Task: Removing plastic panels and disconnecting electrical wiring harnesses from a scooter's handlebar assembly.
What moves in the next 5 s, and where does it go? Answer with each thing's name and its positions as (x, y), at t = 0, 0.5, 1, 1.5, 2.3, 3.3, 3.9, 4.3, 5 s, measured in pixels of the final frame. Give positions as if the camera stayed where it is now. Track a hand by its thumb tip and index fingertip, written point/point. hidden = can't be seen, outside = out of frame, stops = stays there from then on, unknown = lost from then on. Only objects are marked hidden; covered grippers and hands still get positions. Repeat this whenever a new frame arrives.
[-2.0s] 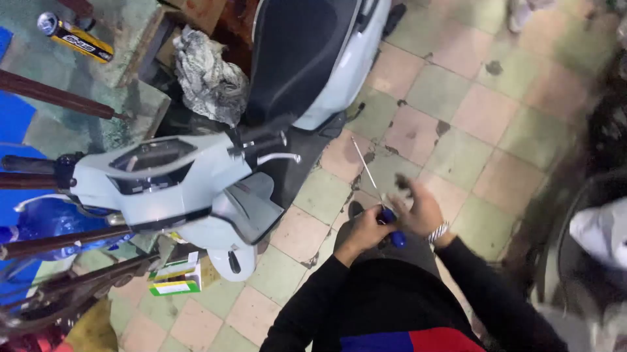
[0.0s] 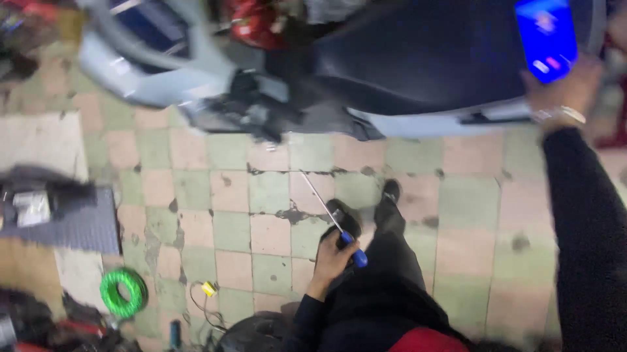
blue-handled screwdriver: (336, 223) (250, 219) (105, 223) outside outside outside outside outside outside
smartphone: (547, 37) (292, 126) (162, 171) outside outside stops
left hand: (357, 242)/(351, 240) (266, 229)/(263, 233) (119, 225)/(114, 223) outside outside outside outside outside outside

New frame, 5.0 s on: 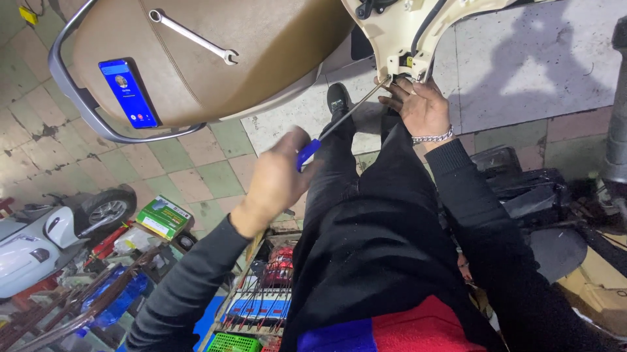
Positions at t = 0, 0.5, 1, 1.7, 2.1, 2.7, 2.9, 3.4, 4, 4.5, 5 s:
cream plastic handlebar panel: (405, 22) (402, 22) (402, 24) (403, 22) (402, 20) (405, 18) (405, 17) (404, 3) outside stops
left hand: (312, 149)/(306, 144) (301, 154)/(301, 142) (311, 159)/(302, 158) (313, 154)/(294, 149) (314, 152)/(301, 149) (310, 145)/(292, 156) (312, 152)/(294, 145) (313, 146)/(295, 155) (318, 146)/(295, 141) (313, 131)/(302, 156) (310, 145)/(299, 156)
right hand: (412, 87)/(421, 88) (408, 86)/(415, 87) (410, 87)/(415, 87) (411, 88)/(415, 86) (410, 84)/(414, 84) (408, 85)/(415, 90) (409, 86)/(414, 77) (393, 86)/(397, 79) (390, 82)/(398, 81) (392, 77)/(391, 75) (402, 75)/(384, 78)

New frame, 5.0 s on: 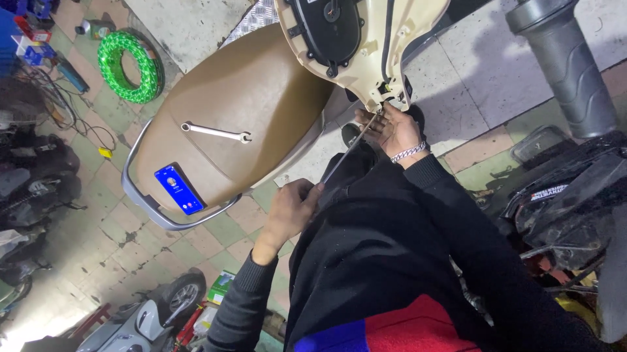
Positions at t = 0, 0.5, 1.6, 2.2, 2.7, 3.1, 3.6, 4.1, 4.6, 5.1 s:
blue-handled screwdriver: (343, 159) (334, 192) (345, 167) (355, 167) (360, 165) (366, 162) (367, 166) stops
cream plastic handlebar panel: (361, 37) (398, 45) (377, 55) (377, 53) (381, 51) (378, 28) (371, 23) (368, 25) (371, 23) (372, 31)
left hand: (321, 184)/(318, 196) (319, 210)/(318, 219) (331, 200)/(328, 192) (343, 197)/(340, 188) (350, 202)/(346, 190) (356, 200)/(347, 190) (355, 194)/(354, 201) (361, 193)/(363, 210) (375, 200)/(364, 203) (370, 202)/(351, 200)
right hand: (384, 100)/(371, 108) (378, 121)/(378, 126) (414, 89)/(407, 85) (415, 90)/(408, 88) (416, 89)/(412, 88) (412, 81)/(410, 86) (403, 82)/(400, 84) (405, 87)/(401, 85) (410, 86)/(406, 85) (410, 88)/(406, 86)

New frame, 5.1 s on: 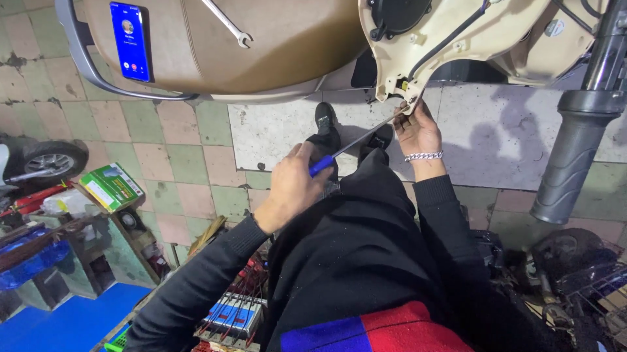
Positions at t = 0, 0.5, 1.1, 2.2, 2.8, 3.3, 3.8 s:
blue-handled screwdriver: (353, 144) (352, 142) (351, 139) (348, 139) (350, 136) (346, 136) (328, 149)
cream plastic handlebar panel: (423, 31) (422, 31) (425, 29) (424, 37) (425, 39) (423, 37) (430, 44)
left hand: (333, 173)/(316, 162) (327, 156)/(315, 168) (329, 154)/(315, 157) (329, 151)/(312, 152) (324, 142)/(324, 145) (315, 146)/(316, 153) (300, 158)/(302, 163)
right hand: (417, 104)/(415, 100) (417, 105)/(415, 99) (418, 104)/(415, 99) (416, 106)/(415, 102) (414, 111)/(415, 101) (393, 120)/(398, 105) (382, 118)/(374, 118)

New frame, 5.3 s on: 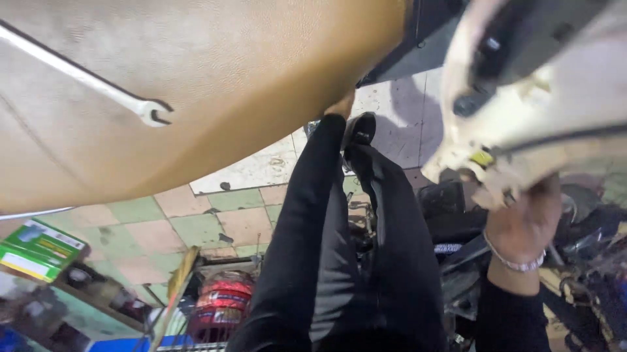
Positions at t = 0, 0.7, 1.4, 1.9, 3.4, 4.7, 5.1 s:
cream plastic handlebar panel: (534, 98) (575, 42) (502, 21) (485, 37) hidden outside outside
black switch unit with yellow label: (480, 159) (479, 175) hidden hidden hidden (443, 285) (445, 259)
left hand: (360, 82)/(359, 72) (466, 178)/(473, 154) (488, 149)/(449, 137) (492, 138)/(446, 115) unknown
right hand: (539, 171)/(533, 145) (466, 193)/(502, 146) (471, 193)/(495, 138) (482, 187)/(501, 139) unknown

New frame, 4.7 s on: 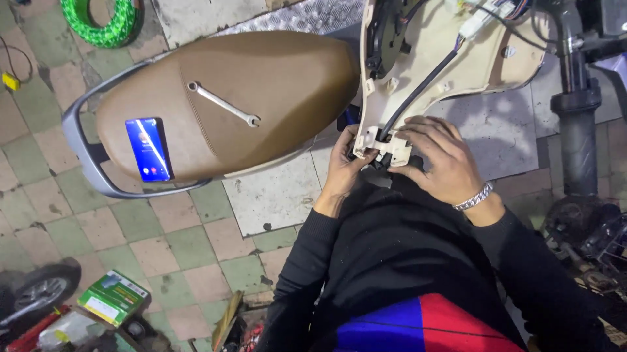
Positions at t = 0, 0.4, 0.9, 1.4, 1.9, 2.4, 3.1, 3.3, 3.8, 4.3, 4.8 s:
cream plastic handlebar panel: (421, 59) (414, 56) (409, 65) (423, 71) (432, 50) stops
black switch unit with yellow label: (378, 154) (382, 151) (390, 135) (417, 146) (429, 148) stops
white wiring harness connector: (476, 23) (476, 23) (481, 29) (493, 38) (492, 41) (502, 49) (495, 50) stops
left hand: (378, 150)/(367, 132) (379, 149)/(371, 130) (392, 142)/(381, 123) (398, 165)/(397, 135) (469, 37)/(470, 29) (497, 38)/(502, 36) (503, 41)/(501, 39) (501, 38)/(502, 39) (487, 36)/(491, 36) (492, 26)/(495, 32) (502, 32)/(503, 36)
right hand: (387, 169)/(396, 132) (464, 86)/(490, 56) (478, 43)/(472, 50) (495, 45)/(487, 33) (493, 53)/(480, 53) (504, 63)/(484, 72) (489, 64)/(474, 85) (492, 62)/(476, 83) (500, 65)/(476, 68) (497, 65)/(473, 68) (493, 61)/(482, 88)

